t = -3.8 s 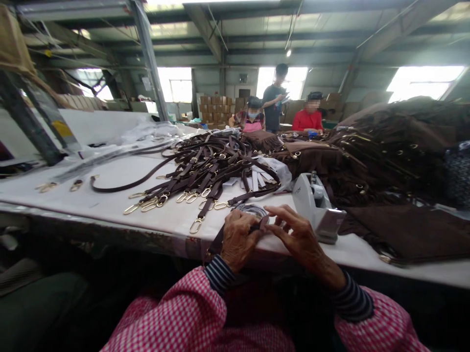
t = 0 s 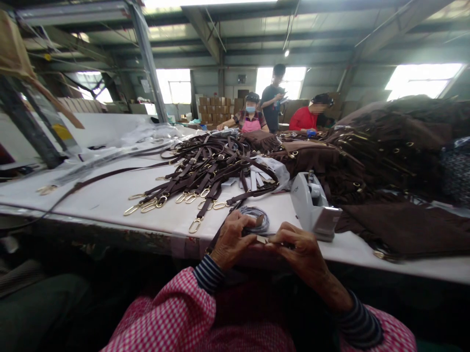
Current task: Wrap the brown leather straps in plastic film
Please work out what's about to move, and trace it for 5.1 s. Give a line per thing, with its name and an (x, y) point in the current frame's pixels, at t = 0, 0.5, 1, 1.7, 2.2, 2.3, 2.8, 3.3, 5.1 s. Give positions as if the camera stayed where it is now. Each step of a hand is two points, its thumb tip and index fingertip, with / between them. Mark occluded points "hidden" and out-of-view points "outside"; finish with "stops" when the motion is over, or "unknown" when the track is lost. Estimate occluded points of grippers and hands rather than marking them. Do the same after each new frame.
coiled brown strap in plastic film: (255, 221) (257, 223) (256, 222) (255, 219) (254, 217) (254, 217) (254, 219) (255, 219) (246, 240)
white paper band: hidden hidden (292, 200) (262, 228) (261, 225) (260, 227) (261, 230) (261, 233) (231, 260)
left hand: (256, 235)/(258, 227) (259, 238)/(259, 229) (259, 238)/(261, 232) (261, 238)/(260, 232) (262, 236)/(264, 233) (263, 234)/(264, 232) (266, 237)/(265, 236) (262, 234)/(263, 238) (230, 255)/(232, 268)
right hand: (269, 242)/(272, 249) (303, 253)/(309, 262) (287, 193)/(286, 195) (259, 228)/(264, 232) (262, 221)/(263, 229) (261, 222)/(263, 229) (264, 226)/(262, 237) (266, 233)/(264, 237) (342, 203)/(342, 212)

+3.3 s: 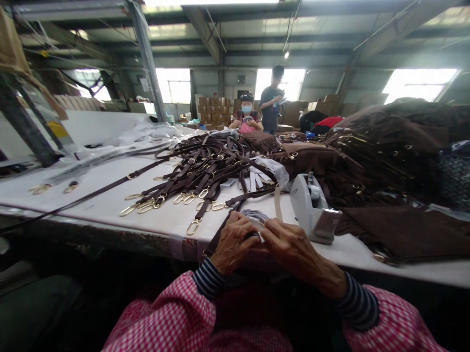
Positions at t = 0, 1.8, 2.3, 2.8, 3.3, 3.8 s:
coiled brown strap in plastic film: (254, 221) (246, 243) (221, 239) (221, 224) (233, 224) (230, 234)
white paper band: (260, 236) (229, 265) (211, 264) (213, 244) (231, 240) (232, 244)
left hand: (261, 236)/(262, 241) (229, 259)/(231, 272) (210, 266)/(212, 266) (211, 247)/(212, 246) (230, 240)/(232, 243) (235, 247)/(234, 251)
right hand: (266, 236)/(263, 240) (342, 205)/(342, 215) (329, 205)/(331, 210) (331, 221)/(334, 228) (281, 247)/(286, 262) (241, 247)/(251, 263)

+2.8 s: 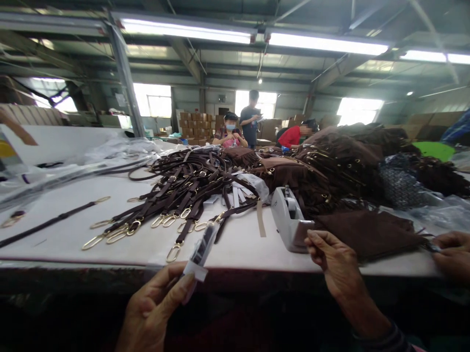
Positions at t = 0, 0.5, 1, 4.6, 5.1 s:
coiled brown strap in plastic film: (203, 247) (216, 246) (213, 257) hidden hidden
brown leather strap with gold buckle: (235, 211) (235, 211) (235, 211) (235, 211) (225, 211)
white paper band: (195, 271) (215, 263) (215, 268) hidden hidden
left hand: (193, 275)/(195, 273) (214, 263)/(216, 266) (219, 271)/(218, 275) (237, 188)/(236, 181) (217, 182)/(221, 186)
right hand: (305, 231)/(309, 236) (263, 264)/(269, 278) (225, 270)/(235, 286) unknown

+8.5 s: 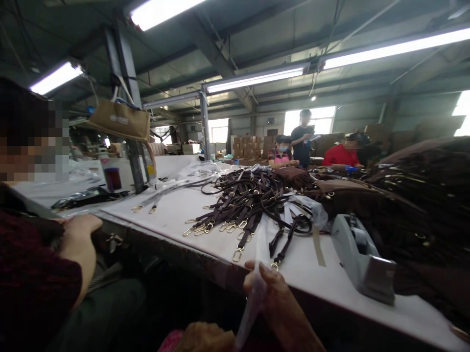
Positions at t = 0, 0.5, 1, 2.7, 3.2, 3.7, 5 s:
brown leather strap with gold buckle: (285, 238) (285, 238) (285, 238) (279, 235) (278, 241) (273, 237) (282, 275)
translucent plastic film sleeve: (256, 284) (247, 292) (235, 295) (259, 284) hidden hidden outside
right hand: (261, 260)/(246, 265) (235, 336)/(226, 331) outside (264, 255)/(266, 268) (302, 221)/(293, 219) (282, 241)/(287, 243) (284, 266)/(274, 269)

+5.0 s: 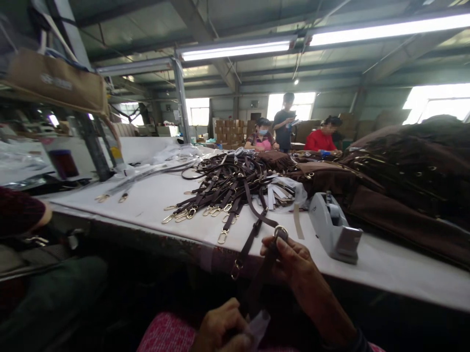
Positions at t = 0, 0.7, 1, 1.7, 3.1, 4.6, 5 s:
brown leather strap with gold buckle: (270, 254) (276, 222) (265, 219) (267, 221) (271, 230) (273, 208) (271, 186)
translucent plastic film sleeve: (256, 330) (224, 292) (223, 295) (228, 288) (228, 311) (235, 251) (228, 233)
left hand: (251, 337)/(246, 350) (223, 295)/(224, 301) (225, 297)/(225, 304) (231, 293)/(231, 295) (234, 300)/(238, 265) (269, 251)/(251, 226) (271, 229)/(242, 189)
right hand: (271, 245)/(261, 248) (267, 211)/(264, 227) (252, 208)/(250, 220) (253, 207)/(251, 219) (253, 227)/(252, 240) (264, 197)/(257, 207) (248, 191)/(239, 198)

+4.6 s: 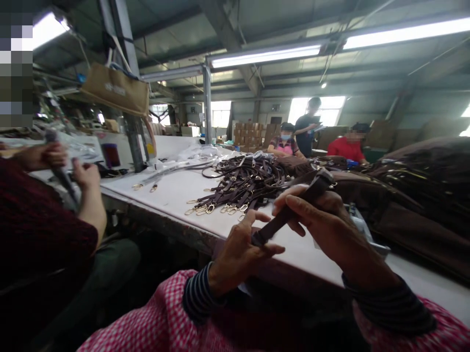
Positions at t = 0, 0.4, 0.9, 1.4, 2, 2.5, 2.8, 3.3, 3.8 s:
brown leather strap with gold buckle: (294, 209) (295, 188) (296, 202) (280, 213) (268, 246) (272, 247) (277, 220) (264, 237) (259, 242)
translucent plastic film sleeve: (254, 244) (251, 226) (252, 243) (248, 245) (236, 281) (247, 270) (255, 240) (250, 252) (246, 261)
left hand: (286, 248)/(269, 224) (291, 227)/(265, 189) (290, 256)/(271, 199) (270, 262)/(263, 263) (258, 299)/(245, 294) (271, 289)/(253, 289) (284, 255)/(268, 263) (279, 265)/(266, 273) (276, 273)/(255, 284)
right hand: (287, 197)/(280, 206) (275, 189)/(265, 195) (275, 203)/(268, 210) (262, 222)/(252, 222) (278, 232)/(271, 235) (275, 241)/(267, 237) (278, 219)/(270, 214) (289, 220)/(275, 235) (273, 221)/(277, 228)

